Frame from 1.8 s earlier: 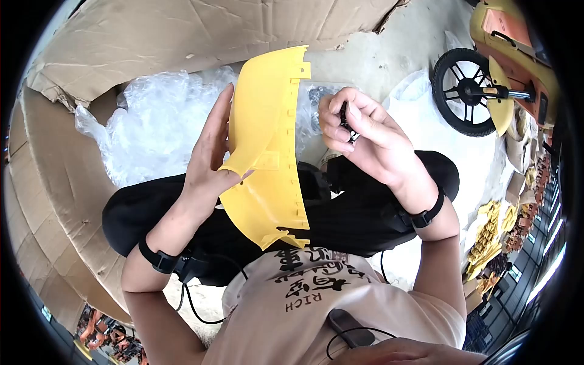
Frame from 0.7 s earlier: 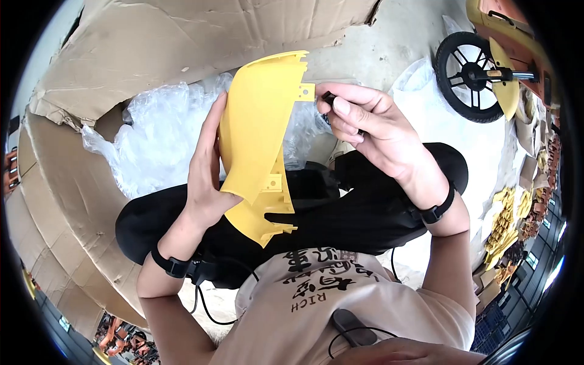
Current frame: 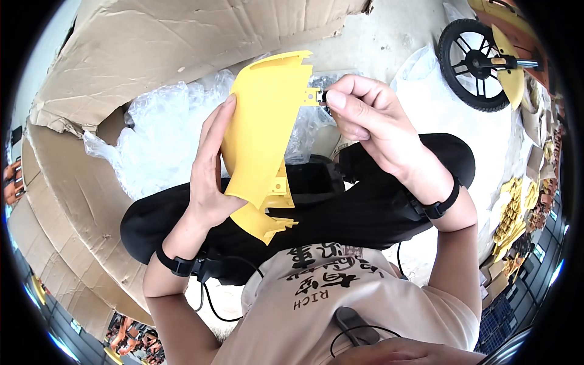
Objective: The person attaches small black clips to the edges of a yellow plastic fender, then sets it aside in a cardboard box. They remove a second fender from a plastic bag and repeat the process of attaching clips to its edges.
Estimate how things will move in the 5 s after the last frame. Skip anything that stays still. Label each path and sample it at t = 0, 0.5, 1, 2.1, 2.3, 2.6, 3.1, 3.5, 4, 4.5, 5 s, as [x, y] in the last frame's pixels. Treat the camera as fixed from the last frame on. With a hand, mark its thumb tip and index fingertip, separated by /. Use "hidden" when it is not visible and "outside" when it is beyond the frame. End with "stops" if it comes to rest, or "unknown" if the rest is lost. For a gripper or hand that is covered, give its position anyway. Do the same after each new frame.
yellow plastic fender: [258, 144] [271, 141] [268, 144] [251, 144] [250, 143] [243, 138] [242, 139] [241, 139] [246, 134] [250, 135] [257, 135]
small black clip: [322, 97] [319, 101] [313, 94] [290, 74] [289, 72] [274, 65] [272, 63] [275, 62] [289, 69] [292, 70] [297, 76]
small black clip: hidden hidden hidden hidden [319, 104] [310, 108] [313, 119] [296, 137] [290, 155] [287, 159] [285, 164]
handful of small black clips: hidden hidden hidden [337, 122] [340, 124] [340, 141] [333, 141] hidden hidden hidden hidden
left hand: [260, 177]/[232, 98] [272, 172]/[257, 102] [266, 169]/[245, 97] [240, 169]/[226, 95] [240, 169]/[226, 94] [237, 164]/[217, 92] [237, 160]/[214, 91] [244, 158]/[208, 95] [254, 156]/[204, 100] [254, 152]/[214, 96] [257, 150]/[227, 100]
right hand: [337, 94]/[323, 99] [327, 101]/[324, 109] [332, 90]/[318, 97] [332, 86]/[308, 106] [329, 87]/[300, 96] [319, 108]/[292, 100] [322, 108]/[298, 116] [308, 130]/[294, 130] [302, 147]/[297, 156] [299, 154]/[295, 161] [295, 159]/[292, 167]

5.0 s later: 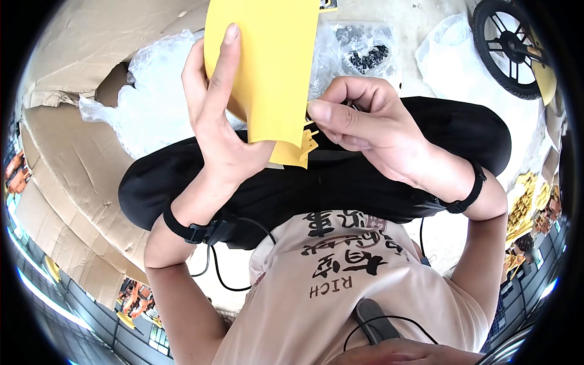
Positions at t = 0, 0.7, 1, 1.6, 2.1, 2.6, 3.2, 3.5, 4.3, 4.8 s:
yellow plastic fender: [272, 75] [271, 87] [264, 86] [267, 117] [270, 131] [272, 137] [274, 143] stops
small black clip: [328, 4] [328, 5] [294, 3] [248, 7] [256, 17] [268, 28] [281, 32] [281, 33] [288, 43] [288, 35]
small black clip: [309, 113] [307, 130] [299, 112] [245, 51] [245, 49] [259, 54] [269, 59] [267, 59] [273, 68] [269, 59]
small black clip: hidden hidden hidden [332, 67] [312, 106] [304, 134] [297, 142] [293, 147] [288, 155] [287, 148]
handful of small black clips: hidden hidden hidden [368, 102] [348, 105] hidden hidden hidden hidden hidden
left hand: [272, 96]/[230, 30] [279, 104]/[231, 33] [266, 100]/[230, 32] [232, 77]/[227, 50] [222, 64]/[250, 61] [235, 68]/[259, 69] [244, 76]/[268, 75] [243, 81]/[271, 76] [250, 87]/[274, 81] [247, 83]/[271, 76]
right hand: [324, 106]/[318, 118] [321, 116]/[318, 133] [316, 106]/[314, 126] [342, 59]/[308, 55] [317, 104]/[296, 91] [315, 128]/[301, 121] [304, 138]/[297, 134] [303, 144]/[298, 139] [297, 152]/[300, 152] [301, 143]/[295, 148]

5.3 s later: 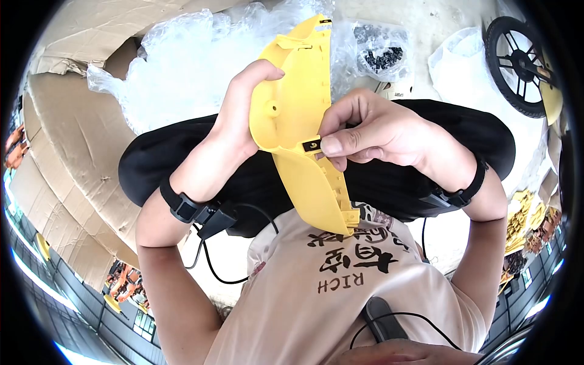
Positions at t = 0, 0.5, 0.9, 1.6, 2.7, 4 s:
yellow plastic fender: [297, 132] [309, 133] [301, 115] [286, 92] [258, 80] [254, 87]
small black clip: [325, 21] [332, 14] outside outside hidden hidden
small black clip: [305, 48] [312, 41] [293, 23] [253, 0] outside hidden
small black clip: [312, 145] [329, 139] [309, 119] [282, 54] [263, 54] [266, 74]
small black clip: hidden hidden [380, 28] [367, 36] [352, 107] [321, 133]
handful of small black clips: hidden [387, 67] [401, 61] [404, 70] hidden hidden
left hand: [278, 65]/[304, 66] [277, 61]/[300, 62] [261, 42]/[291, 49] [224, 24]/[253, 29] [196, 34]/[212, 27] [199, 37]/[221, 25]
right hand: [327, 141]/[320, 147] [387, 49]/[351, 31] [391, 12]/[353, 11] [383, 31]/[354, 32] [364, 100]/[350, 97] [330, 128]/[320, 114]

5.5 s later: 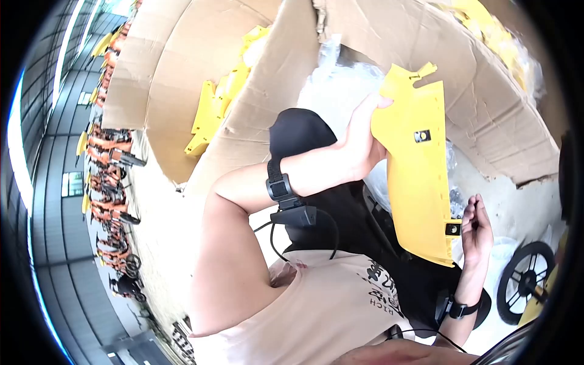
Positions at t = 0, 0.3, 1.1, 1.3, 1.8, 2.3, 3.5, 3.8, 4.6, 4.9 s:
yellow plastic fender: [415, 162] [212, 32] [216, 60] [216, 60] hidden hidden hidden hidden hidden hidden
yellow plastic fender: hidden hidden hidden hidden hidden [498, 17] hidden [500, 116] [471, 187] [472, 193]
clear plastic bag: hidden hidden hidden hidden hidden [498, 17] hidden [505, 139] [464, 184] [462, 188]
left hand: [392, 98]/[411, 105] [170, 40]/[191, 21] [176, 62]/[185, 64] [210, 15]/[212, 10] [489, 294]/[508, 281] unknown
right hand: [481, 202]/[475, 192] [485, 203]/[480, 198] [478, 201]/[473, 191] [476, 201]/[470, 191] [488, 198]/[481, 190] [483, 202]/[477, 198] [502, 209]/[498, 199] [523, 217]/[519, 210] [497, 205]/[498, 193] [490, 207]/[492, 196]

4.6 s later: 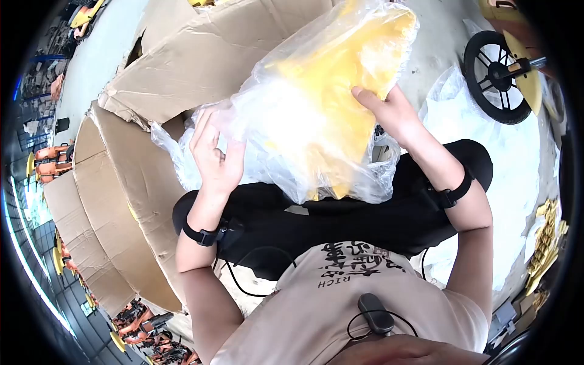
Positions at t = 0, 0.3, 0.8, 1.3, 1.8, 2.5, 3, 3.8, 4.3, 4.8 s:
yellow plastic fender: [333, 100] [342, 103] [357, 79] [382, 59] [379, 62] [369, 67] [319, 126] [195, 130] [222, 136] [236, 129]
clear plastic bag: [319, 109] [321, 114] [273, 126] [339, 71] [358, 71] [351, 79] [321, 135] [171, 129] [158, 137] [141, 129]
left hand: [246, 125]/[236, 115] [289, 124]/[249, 94] [97, 160]/[86, 152] [272, 130]/[241, 81] [258, 114]/[258, 81] [207, 108]/[191, 68] [301, 89]/[303, 58] [100, 114]/[107, 103] [66, 127]/[73, 110] [34, 140]/[41, 119]
right hand: [357, 87]/[353, 76] [354, 97]/[350, 85] [375, 79]/[373, 73] [395, 56]/[395, 49] [400, 56]/[402, 42] [389, 66]/[388, 56] [344, 110]/[343, 104] [329, 114]/[333, 110] [331, 120]/[331, 117] [333, 126]/[335, 125]

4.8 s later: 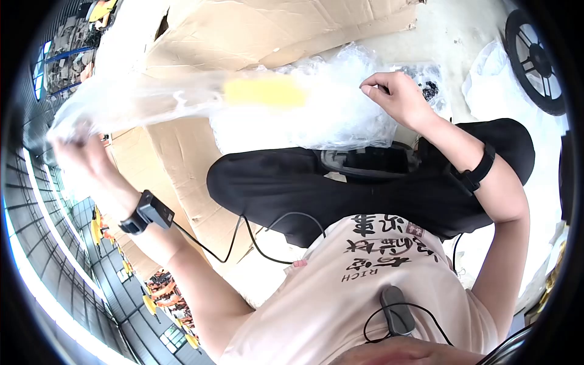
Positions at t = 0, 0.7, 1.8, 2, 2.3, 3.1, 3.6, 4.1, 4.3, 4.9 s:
yellow plastic fender: [265, 91] [268, 89] [268, 89] [268, 89] [268, 89] [278, 105] [259, 99] [256, 96] [271, 113] [342, 104]
clear plastic bag: [169, 99] [139, 104] [380, 43] [378, 66] [356, 70] [361, 70] stops
right hand: [370, 88]/[371, 88] [363, 97]/[363, 90] [393, 72]/[396, 72] [394, 89]/[396, 88] [391, 86]/[393, 83] [386, 88]/[391, 88] [384, 82]/[386, 82] [363, 86]/[354, 76] [355, 94]/[343, 75] [367, 140]/[360, 128]

